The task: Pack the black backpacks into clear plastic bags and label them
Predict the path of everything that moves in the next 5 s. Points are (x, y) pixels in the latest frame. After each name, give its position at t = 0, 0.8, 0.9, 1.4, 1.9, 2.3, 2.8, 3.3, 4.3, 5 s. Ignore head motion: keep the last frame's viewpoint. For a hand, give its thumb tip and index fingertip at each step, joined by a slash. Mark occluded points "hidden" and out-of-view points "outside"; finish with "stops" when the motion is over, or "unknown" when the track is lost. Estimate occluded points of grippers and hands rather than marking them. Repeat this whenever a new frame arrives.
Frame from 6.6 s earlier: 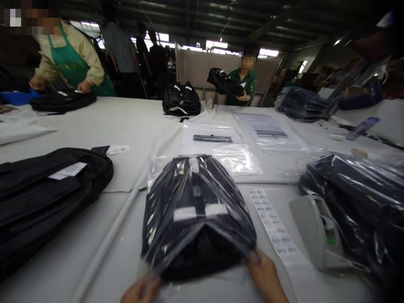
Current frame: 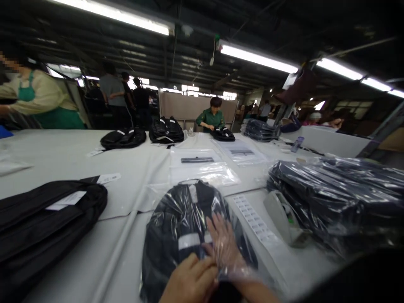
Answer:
black backpack: (194, 240) (206, 258) (205, 258) (205, 258) (205, 258) (200, 246) (199, 242) (198, 248) (199, 242) (200, 242)
clear plastic bag: (196, 240) (205, 268) (205, 264) (204, 264) (208, 279) (202, 255) (200, 250) (200, 252) (203, 264) (203, 263)
left hand: (215, 284)/(223, 276) outside outside outside (196, 279)/(203, 249) outside/(224, 283) outside/(221, 290) outside outside outside
right hand: (206, 240)/(207, 220) outside outside/(281, 295) outside (242, 266)/(231, 254) (229, 301)/(217, 280) outside/(220, 284) outside/(222, 293) outside outside

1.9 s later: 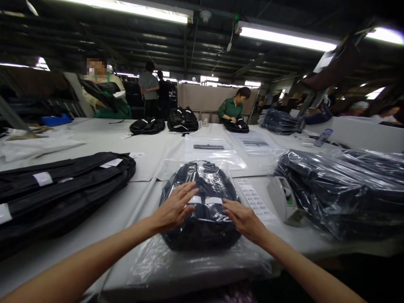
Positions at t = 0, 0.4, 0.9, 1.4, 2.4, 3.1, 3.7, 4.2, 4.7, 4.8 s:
clear plastic bag: (200, 212) (201, 209) (200, 206) (199, 207) (201, 214) (201, 213) (202, 212) (205, 209) (205, 205) (203, 200)
left hand: (192, 210)/(198, 195) (203, 248)/(215, 227) (199, 250)/(212, 230) (195, 246)/(207, 240) (197, 249)/(210, 242) (199, 250)/(211, 242) (200, 245)/(211, 238) (200, 235)/(213, 232) (204, 233)/(214, 228) (205, 234)/(213, 227)
right hand: (228, 213)/(221, 205) (217, 240)/(210, 226) (217, 243)/(212, 229) (218, 247)/(213, 234) (238, 276)/(229, 267) (231, 257)/(225, 253) (227, 269)/(221, 258) (232, 271)/(221, 263) unknown

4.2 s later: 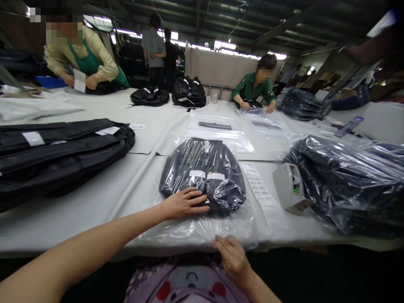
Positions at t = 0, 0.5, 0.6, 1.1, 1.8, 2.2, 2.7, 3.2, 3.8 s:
clear plastic bag: (203, 187) (203, 183) (202, 178) (202, 182) (205, 183) (205, 184) (206, 181) (206, 179) (207, 172)
left hand: (195, 210)/(209, 209) (200, 209)/(210, 206) (200, 210)/(210, 205) (190, 216)/(196, 215) (188, 251)/(192, 219) (188, 223)/(193, 218) (183, 222)/(185, 227) (177, 223)/(185, 220) (191, 197)/(196, 199)

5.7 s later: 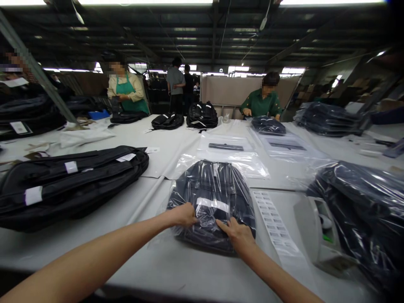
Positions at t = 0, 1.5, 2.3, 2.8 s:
clear plastic bag: (213, 206) (208, 204) stops
right hand: (229, 226)/(217, 221) (229, 224)/(218, 221) (229, 218)/(227, 216) (250, 219)/(248, 209)

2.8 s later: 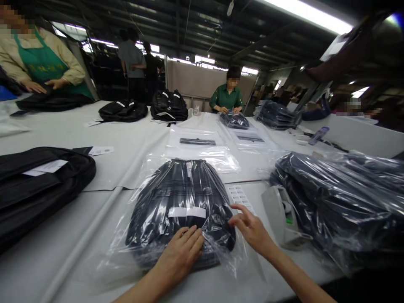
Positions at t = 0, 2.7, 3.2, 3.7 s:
strip of barcode labels: (245, 207) (238, 174) (252, 201) (252, 201)
right hand: (231, 227)/(228, 214) (245, 168)/(242, 163) unknown

